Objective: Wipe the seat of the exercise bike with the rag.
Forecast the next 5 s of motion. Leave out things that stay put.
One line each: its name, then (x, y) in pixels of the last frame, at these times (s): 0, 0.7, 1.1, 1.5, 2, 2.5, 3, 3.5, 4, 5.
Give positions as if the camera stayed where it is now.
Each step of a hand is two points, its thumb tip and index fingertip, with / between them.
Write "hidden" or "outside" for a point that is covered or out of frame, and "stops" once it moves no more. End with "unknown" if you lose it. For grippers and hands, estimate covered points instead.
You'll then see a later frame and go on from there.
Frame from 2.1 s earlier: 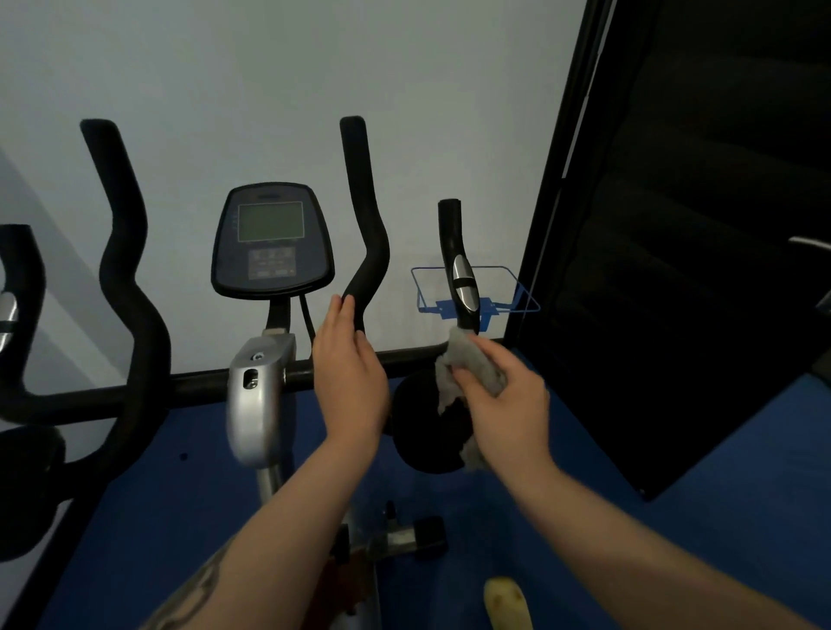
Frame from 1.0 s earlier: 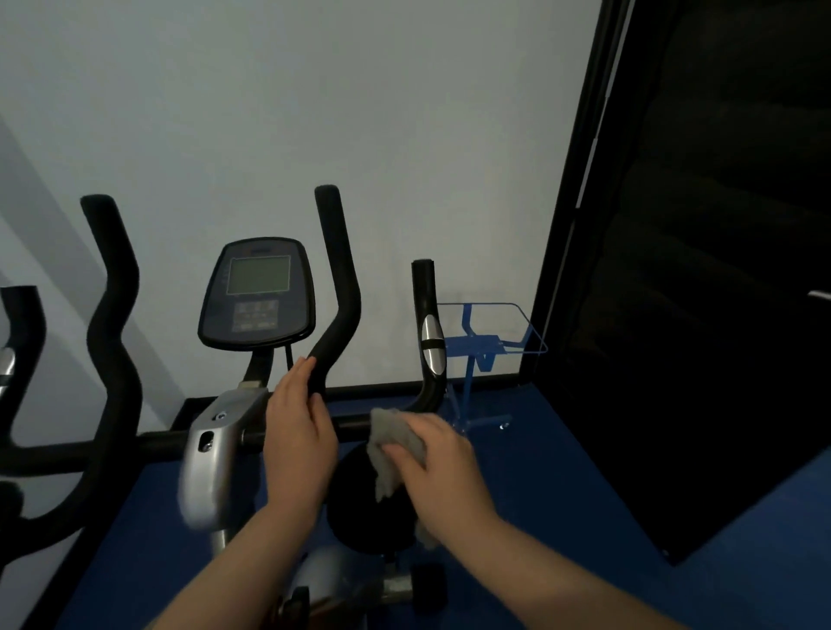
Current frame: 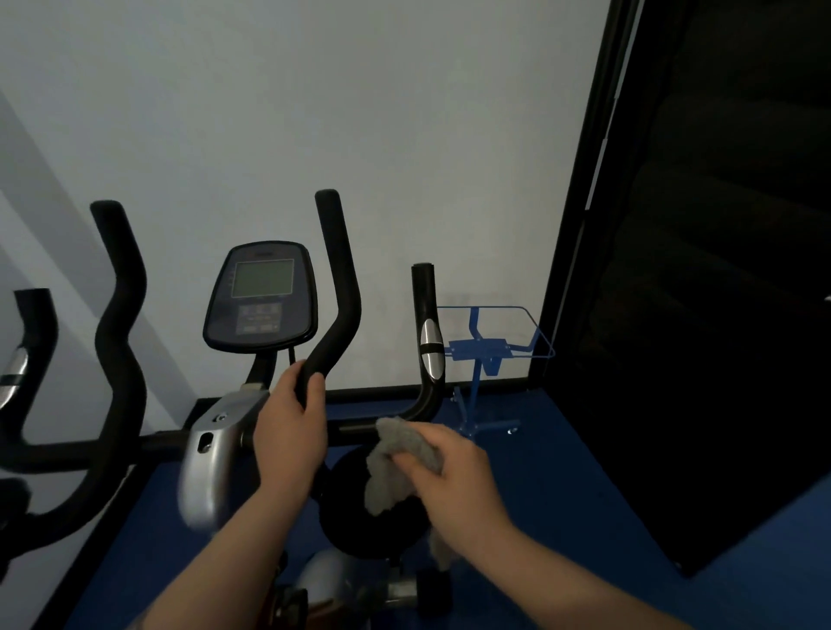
gray cleaning rag: (396, 457) (377, 417) (370, 414) (420, 336) (423, 328) (420, 309) (431, 316) (437, 366) (425, 389) (372, 423)
left hand: (314, 373)/(305, 359) (304, 374)/(304, 359) (305, 373)/(307, 358) (322, 361)/(312, 381) (321, 365)/(315, 383) (319, 365)/(314, 377) (322, 363)/(318, 373) (321, 363)/(317, 374) (321, 364)/(317, 374) (287, 367)/(306, 387)
right hand: (396, 449)/(384, 424) (380, 428)/(361, 409) (372, 421)/(354, 410) (421, 340)/(426, 311) (423, 323)/(441, 295) (422, 294)/(441, 275) (437, 309)/(439, 299) (439, 357)/(451, 334) (432, 385)/(423, 357) (371, 421)/(346, 408)

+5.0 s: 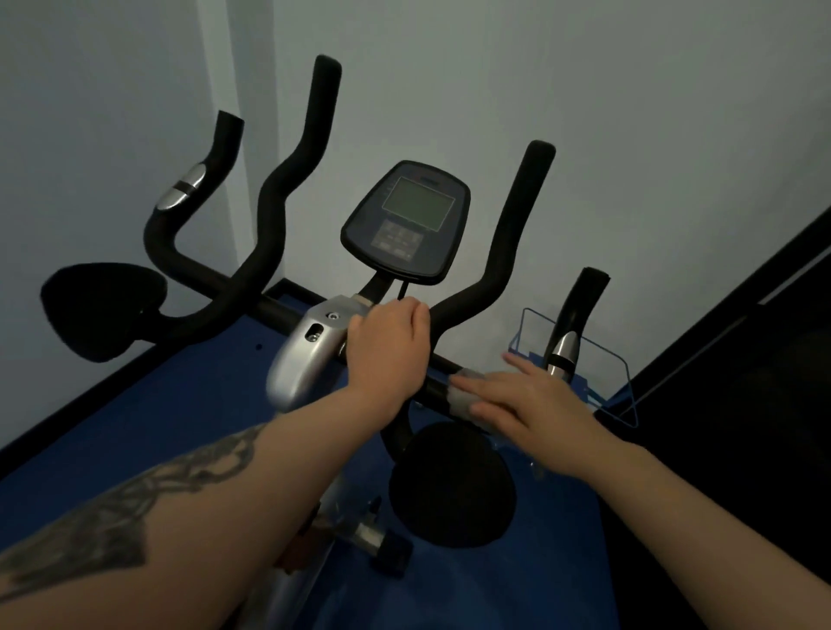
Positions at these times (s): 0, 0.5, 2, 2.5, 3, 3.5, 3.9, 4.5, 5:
gray cleaning rag: (469, 401) (458, 392) (469, 398) (479, 406) (461, 397) (443, 380) (442, 378) (446, 388) (464, 399)
right hand: (471, 400)/(448, 371) (443, 403)/(442, 379) (468, 392)/(456, 380) (472, 403)/(457, 380) (462, 391)/(455, 388) (446, 372)/(444, 374) (447, 373)/(451, 386) (448, 390)/(438, 380) (453, 409)/(446, 370)

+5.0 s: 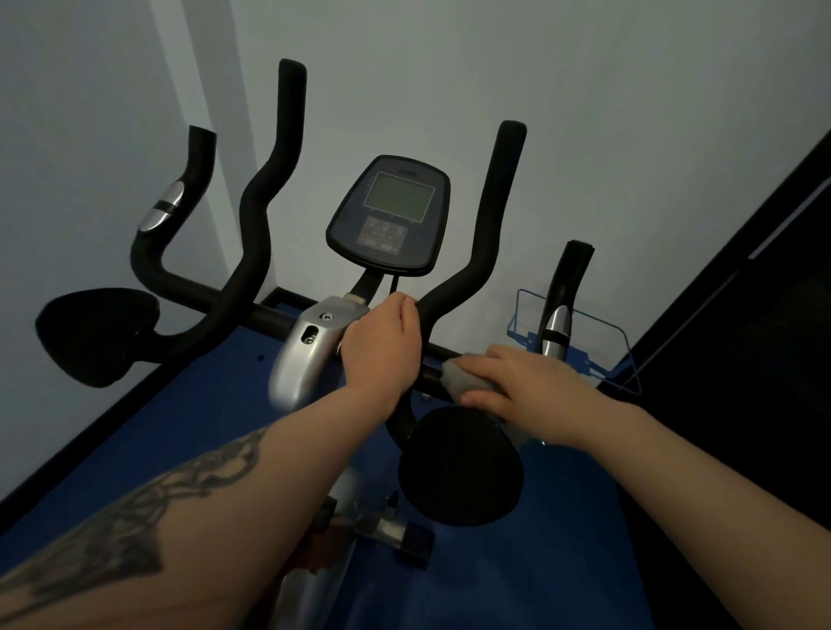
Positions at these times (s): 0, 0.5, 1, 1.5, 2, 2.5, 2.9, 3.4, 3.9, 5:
gray cleaning rag: (465, 383) (474, 384) (489, 387) (572, 284) (577, 271) (573, 290) (573, 280) (567, 327) (567, 307) (566, 307)
left hand: (403, 299)/(413, 319) (403, 295)/(412, 316) (406, 295)/(415, 318) (433, 304)/(437, 286) (443, 278)/(432, 292) (441, 281)/(433, 293) (439, 284)/(438, 297) (442, 279)/(436, 300) (443, 277)/(433, 295) (436, 277)/(429, 298)
right hand: (455, 394)/(444, 357) (457, 394)/(460, 381) (491, 410)/(458, 367) (565, 283)/(608, 266) (570, 261)/(588, 258) (566, 286)/(591, 276) (562, 275)/(603, 262) (556, 318)/(576, 315) (556, 295)/(574, 297) (549, 299)/(577, 302)

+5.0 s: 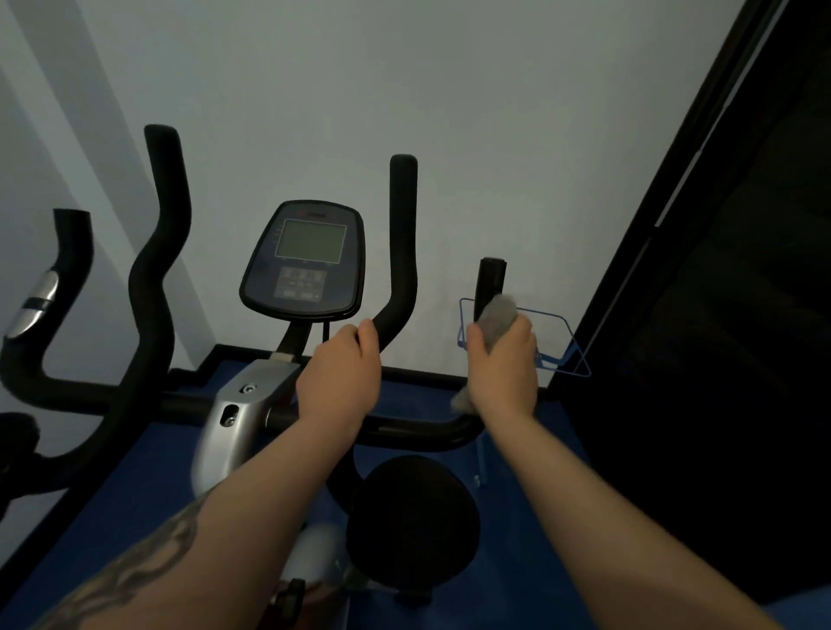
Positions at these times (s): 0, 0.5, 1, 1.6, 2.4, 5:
gray cleaning rag: (493, 323) (498, 358) (500, 326) (507, 313) (486, 273) (486, 331)
left hand: (358, 323)/(357, 344) (360, 335)/(358, 338) (363, 322)/(360, 343) (363, 326)/(364, 346) (359, 340)/(358, 335) (364, 321)/(361, 346)
right hand: (474, 320)/(503, 316) (477, 344)/(497, 340) (485, 310)/(504, 307) (492, 294)/(489, 303) (509, 224)/(474, 250) (506, 285)/(470, 306)

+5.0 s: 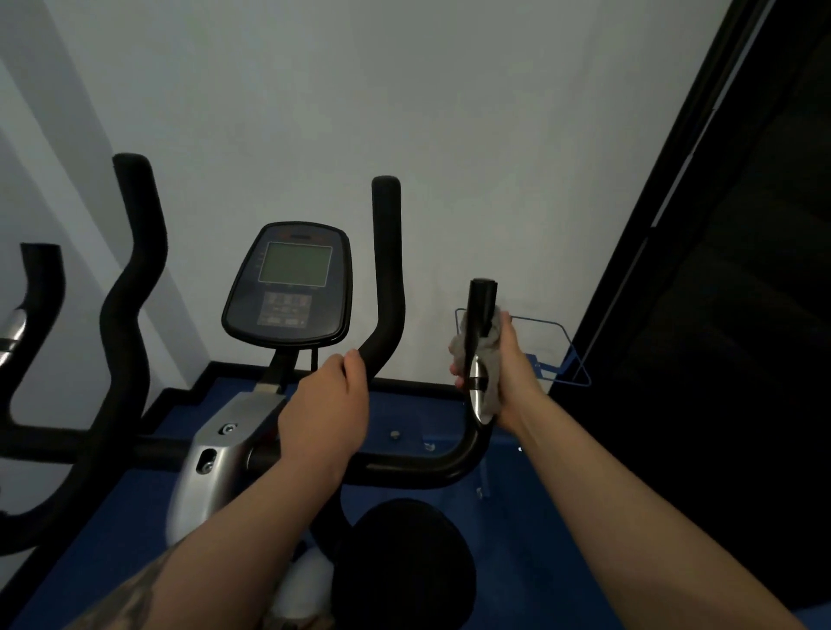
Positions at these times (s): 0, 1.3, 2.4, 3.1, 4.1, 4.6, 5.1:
gray cleaning rag: (479, 353) (475, 328) (460, 294) (462, 416) (416, 421) (360, 344) (355, 347)
left hand: (350, 350)/(349, 375) (349, 349)/(346, 371) (343, 380)/(348, 373) (350, 383)/(348, 360) (334, 367)/(338, 391) (311, 411)/(320, 436) (312, 399)/(323, 422)
right hand: (499, 305)/(462, 328) (480, 281)/(466, 294) (464, 299)/(474, 267) (463, 440)/(444, 414) (389, 369)/(408, 403) (351, 354)/(347, 341) (364, 325)/(356, 316)

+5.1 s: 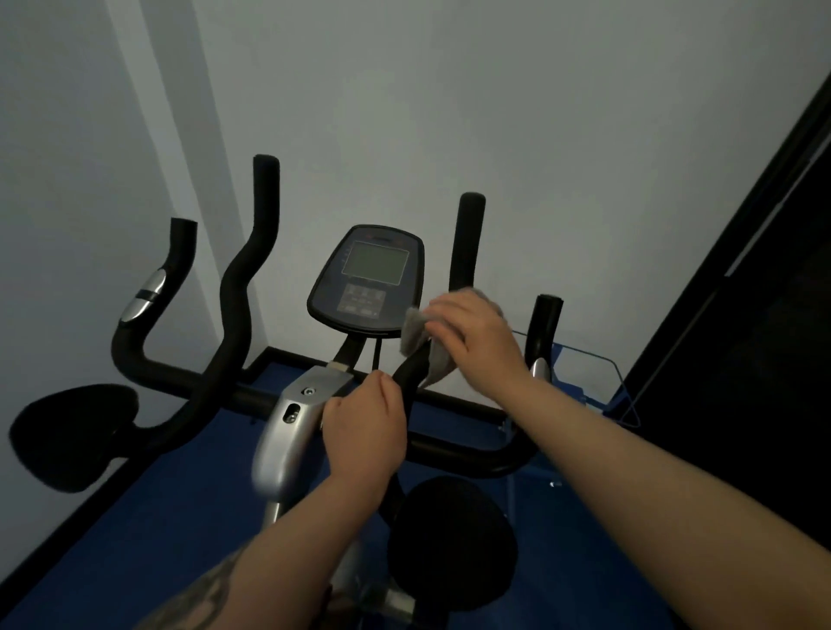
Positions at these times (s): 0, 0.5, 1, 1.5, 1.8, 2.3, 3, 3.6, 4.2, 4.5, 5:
gray cleaning rag: (423, 338) (416, 343) (440, 447) (435, 441) (430, 442) (456, 440) (431, 434) (372, 393) (355, 418) (355, 420) (356, 406)
left hand: (383, 375)/(388, 398) (375, 376)/(390, 373) (371, 414)/(382, 388) (371, 417)/(380, 388) (372, 417)/(381, 388) (372, 416)/(379, 387) (373, 417)/(388, 387) (268, 400)/(291, 387) stops
right hand: (435, 319)/(428, 311) (427, 341)/(419, 325) (461, 450)/(444, 441) (448, 434)/(455, 432) (426, 416)/(442, 437) (447, 468)/(444, 434) (412, 430)/(413, 426) (320, 437)/(339, 397) (350, 427)/(357, 419) (350, 439)/(355, 426) (361, 427)/(355, 417)

